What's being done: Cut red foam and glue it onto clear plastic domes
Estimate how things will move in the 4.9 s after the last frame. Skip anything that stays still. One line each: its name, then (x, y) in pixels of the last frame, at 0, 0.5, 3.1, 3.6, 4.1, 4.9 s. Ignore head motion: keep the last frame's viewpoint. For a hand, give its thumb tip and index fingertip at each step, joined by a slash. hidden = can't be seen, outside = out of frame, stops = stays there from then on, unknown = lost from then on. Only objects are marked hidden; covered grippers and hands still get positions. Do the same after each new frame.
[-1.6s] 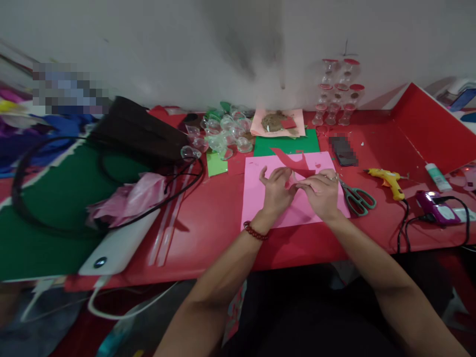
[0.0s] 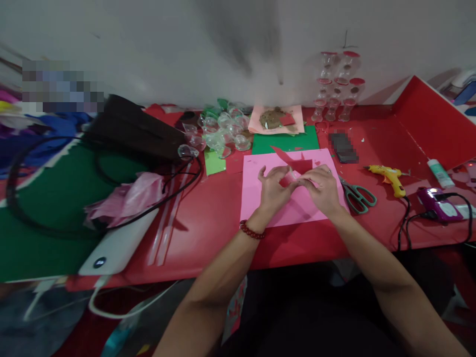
red foam piece: (296, 163) (298, 162) (285, 162) (288, 170) (284, 163) (296, 164)
clear plastic dome piece: (292, 178) (294, 179) (292, 179) (291, 188) (290, 177) (292, 179)
right hand: (299, 176)/(297, 183) (304, 173)/(300, 180) (294, 172)/(305, 181) (303, 179)/(307, 186) (308, 174)/(304, 177) (302, 175)/(300, 182)

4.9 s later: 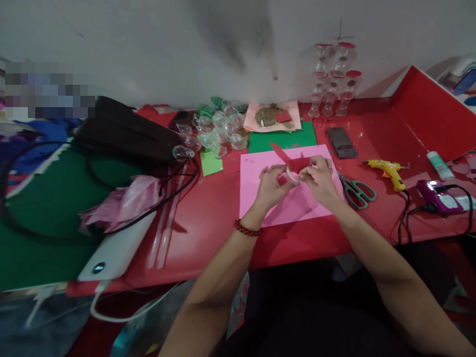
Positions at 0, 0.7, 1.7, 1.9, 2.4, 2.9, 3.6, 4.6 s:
right hand: (299, 172)/(298, 180) (302, 170)/(300, 175) (292, 175)/(293, 170) (295, 175)/(293, 179) (300, 174)/(295, 180) (298, 175)/(296, 183) (302, 175)/(299, 184) (302, 171)/(307, 175)

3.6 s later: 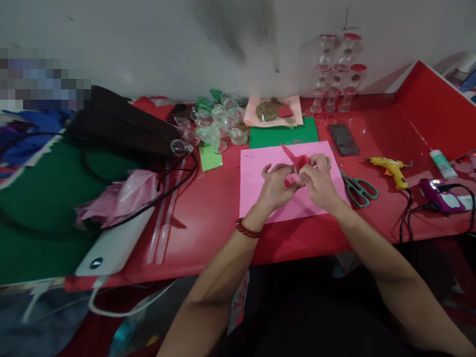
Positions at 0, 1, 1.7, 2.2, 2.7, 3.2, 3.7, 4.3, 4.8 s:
red foam piece: (297, 160) (286, 154) (292, 156) (298, 159) (303, 160) (306, 159) (307, 158) (293, 155) (286, 151)
clear plastic dome piece: (294, 178) (288, 170) (293, 175) (296, 176) (299, 176) (300, 176) (302, 176) (287, 170) (289, 170)
left hand: (300, 184)/(299, 178) (296, 171)/(287, 166) (295, 178)/(294, 172) (299, 182)/(300, 174) (304, 181)/(303, 174) (304, 181)/(305, 173) (306, 182)/(306, 174) (295, 171)/(288, 163) (294, 167)/(286, 163)
right hand: (304, 172)/(301, 180) (305, 168)/(309, 172) (299, 174)/(302, 178) (306, 171)/(303, 180) (305, 170)/(305, 179) (309, 168)/(306, 176) (313, 166)/(309, 175) (331, 151)/(326, 167) (306, 172)/(304, 173)

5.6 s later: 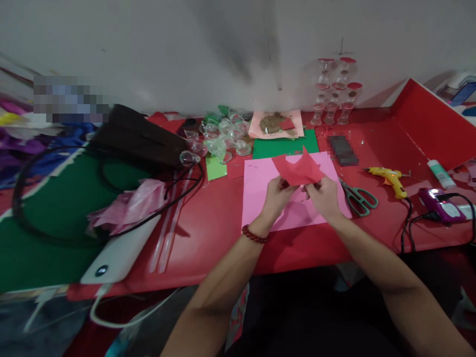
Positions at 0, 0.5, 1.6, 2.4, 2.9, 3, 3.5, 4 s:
left hand: (299, 184)/(297, 184) (293, 187)/(294, 184) (294, 185)/(292, 179) (288, 191)/(290, 170) (287, 182)/(287, 178) (293, 182)/(291, 184) (296, 185)/(298, 185) (297, 181)/(291, 181)

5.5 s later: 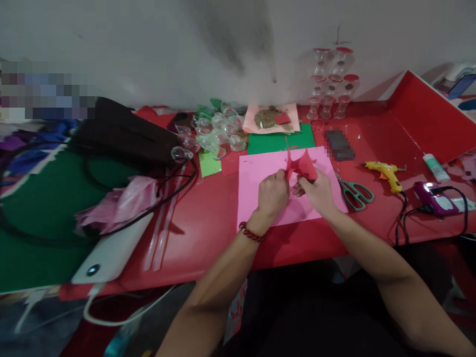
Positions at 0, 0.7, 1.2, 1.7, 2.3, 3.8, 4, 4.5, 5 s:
red foam piece: (301, 166) (298, 164) (295, 166) (298, 163) (304, 159) (304, 149) (311, 155) (311, 198) (309, 202)
clear plastic dome piece: (297, 185) (298, 185) (295, 187) (296, 182) (295, 175) (293, 174) (290, 170) (294, 183) (300, 183)
left hand: (283, 180)/(286, 182) (286, 177)/(289, 179) (280, 183)/(283, 177) (283, 176)/(283, 174) (289, 172)/(287, 170) (298, 183)/(294, 166) (294, 180)/(288, 163) (291, 193)/(299, 179) (301, 195)/(301, 175)
right hand: (297, 178)/(300, 177) (298, 177)/(301, 177) (295, 178)/(300, 177) (300, 174)/(301, 176) (306, 168)/(306, 169) (309, 164)/(309, 165) (310, 166)/(319, 147) (295, 182)/(293, 174) (300, 175)/(294, 175)

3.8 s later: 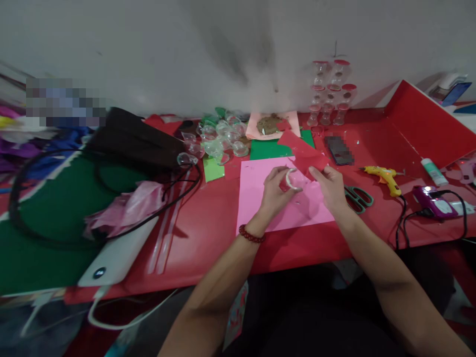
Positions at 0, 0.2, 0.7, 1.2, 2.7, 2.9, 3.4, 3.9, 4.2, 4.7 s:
red foam piece: (305, 155) (311, 160) (312, 202) (310, 206) (311, 200) (309, 201) (304, 197) (293, 195) (292, 198) (292, 194)
clear plastic dome piece: (295, 178) (292, 175) (295, 187) (301, 187) (302, 183) (302, 184) (303, 181) (290, 178) stops
left hand: (299, 187)/(295, 171) (295, 184)/(289, 168) (293, 197)/(300, 183) (302, 198)/(302, 180) (304, 186)/(306, 179) (303, 187)/(306, 180) (303, 187)/(307, 169) (287, 190)/(294, 168) (283, 187)/(291, 170) (283, 188)/(290, 172)
right hand: (310, 169)/(310, 170) (311, 171)/(319, 152) (296, 187)/(295, 179) (301, 179)/(295, 180) (302, 174)/(302, 176) (303, 174)/(301, 180) (307, 173)/(304, 179) (295, 170)/(293, 175) stops

